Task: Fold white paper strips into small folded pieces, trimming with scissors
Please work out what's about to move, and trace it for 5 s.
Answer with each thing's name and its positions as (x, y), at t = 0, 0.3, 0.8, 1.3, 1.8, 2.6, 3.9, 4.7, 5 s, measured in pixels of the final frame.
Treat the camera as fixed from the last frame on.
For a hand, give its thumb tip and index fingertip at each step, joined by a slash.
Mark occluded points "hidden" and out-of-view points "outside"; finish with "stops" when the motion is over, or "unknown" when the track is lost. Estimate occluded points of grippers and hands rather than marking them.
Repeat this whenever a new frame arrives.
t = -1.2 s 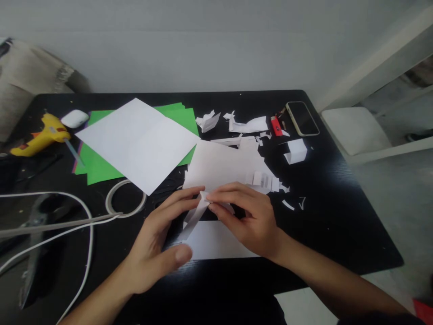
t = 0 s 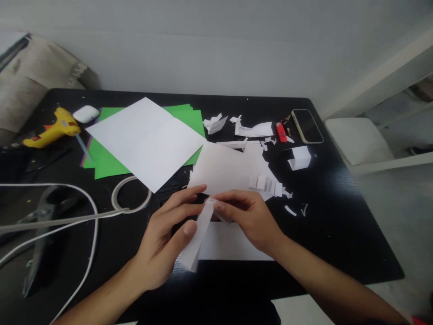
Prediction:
folded white paper piece: (202, 230) (212, 236) (220, 236) (220, 236) (221, 228) (203, 223) (196, 210) (198, 212) (201, 211)
left hand: (195, 220)/(212, 210) (200, 219)/(216, 209) (200, 221)/(217, 210) (204, 226)/(216, 211) (198, 225)/(213, 204) (200, 225)/(213, 210) (201, 213)/(198, 200) (205, 214)/(209, 216) (205, 216)/(210, 217)
right hand: (212, 206)/(208, 200) (216, 203)/(211, 199) (214, 202)/(210, 200) (213, 203)/(208, 199) (218, 205)/(206, 192) (207, 217)/(207, 192) (220, 204)/(215, 203) (219, 207)/(212, 205) (217, 211)/(210, 206)

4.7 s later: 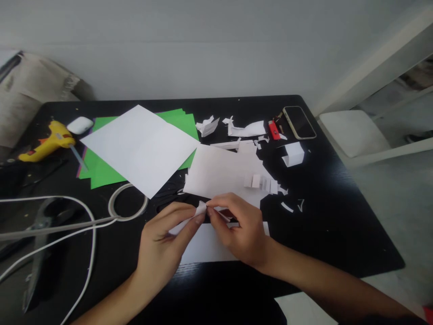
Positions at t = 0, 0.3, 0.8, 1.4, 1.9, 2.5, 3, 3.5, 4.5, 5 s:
folded white paper piece: (193, 216) (196, 214) (195, 221) (193, 225) (218, 224) (204, 226) (205, 231) (208, 235) (206, 248) (197, 244)
left hand: (201, 216)/(204, 219) (200, 218)/(205, 219) (198, 219)/(209, 212) (198, 227)/(211, 207) (196, 226)/(200, 216) (194, 214)/(194, 209) (194, 213)/(196, 211) (196, 214)/(199, 213) (201, 218)/(201, 223) (201, 216)/(199, 223)
right hand: (213, 209)/(206, 208) (212, 214)/(204, 208) (210, 209)/(203, 201) (205, 208)/(208, 204) (208, 207)/(206, 201) (204, 218)/(204, 211) (207, 213)/(205, 212) (207, 213)/(206, 212) (207, 215)/(199, 216) (203, 228)/(197, 215)

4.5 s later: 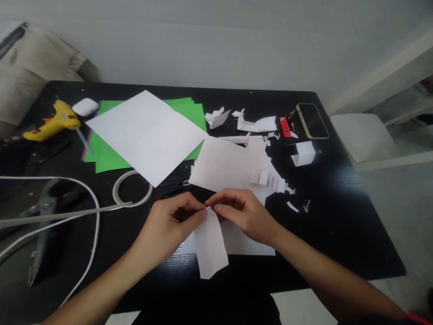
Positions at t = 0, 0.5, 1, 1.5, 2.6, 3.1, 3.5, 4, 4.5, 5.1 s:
folded white paper piece: (210, 240) (202, 235) (205, 226) (205, 225) (212, 237) (215, 239) (215, 242) (214, 244) (214, 243) (214, 239)
right hand: (213, 207)/(204, 208) (208, 220)/(203, 207) (210, 215)/(207, 205) (210, 214)/(208, 203) (212, 216)/(211, 210) (212, 217)/(211, 211) (213, 216)/(210, 212) (211, 219)/(212, 213) stops

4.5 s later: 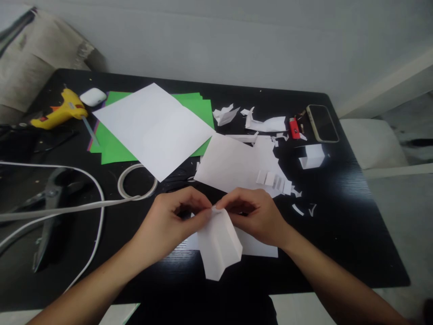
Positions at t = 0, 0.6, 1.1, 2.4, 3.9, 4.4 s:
folded white paper piece: (219, 242) (218, 237) (221, 242) (230, 278) (230, 200) (221, 192)
left hand: (212, 209)/(213, 210) (211, 209)/(210, 215) (212, 212)/(212, 217) (206, 251)/(212, 256) (212, 206)/(212, 194) (207, 203)/(203, 186)
right hand: (216, 217)/(216, 211) (216, 217)/(216, 210) (218, 218)/(216, 214) (223, 258)/(223, 258) (218, 215)/(209, 215) (212, 215)/(209, 211)

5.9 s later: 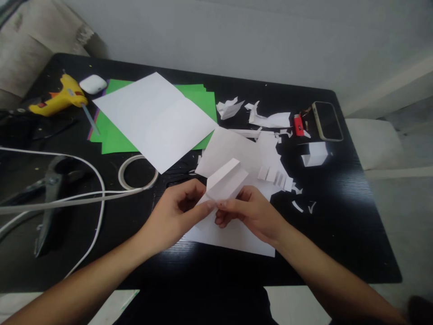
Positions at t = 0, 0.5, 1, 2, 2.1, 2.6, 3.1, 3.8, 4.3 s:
folded white paper piece: (224, 185) (224, 185) (223, 186) (218, 191) (219, 190) (223, 185) (221, 184) (220, 183) (214, 175)
left hand: (216, 200)/(212, 206) (215, 197)/(206, 211) (209, 191)/(209, 209) (209, 192)/(204, 213) (209, 192)/(204, 212) (215, 197)/(210, 208) (212, 194)/(205, 209) (215, 198)/(213, 207) (209, 190)/(204, 202)
right hand: (217, 202)/(214, 206) (214, 205)/(212, 209) (215, 204)/(214, 205) (216, 198)/(212, 207) (216, 198)/(212, 206) (213, 207)/(212, 207) (214, 205)/(217, 209) (216, 205)/(217, 208) (222, 194)/(225, 200)

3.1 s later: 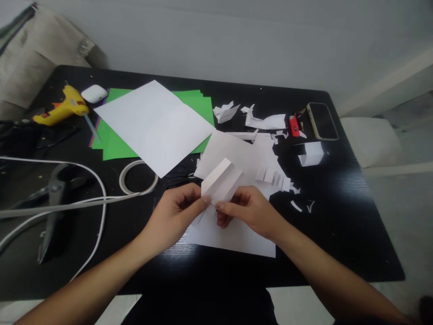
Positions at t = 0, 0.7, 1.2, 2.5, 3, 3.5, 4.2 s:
folded white paper piece: (219, 186) (218, 185) (212, 177) (223, 188) (220, 191) (222, 187) (233, 209)
left hand: (211, 196)/(205, 211) (213, 200)/(212, 209) (208, 192)/(204, 204) (211, 195)/(209, 206) (210, 195)/(204, 204) (200, 184)/(201, 202) (213, 172)/(217, 194)
right hand: (213, 207)/(216, 210) (214, 206)/(216, 210) (221, 196)/(224, 202) (212, 206)/(213, 207) (210, 211)/(212, 208) (212, 205)/(212, 204) (241, 190)/(230, 186)

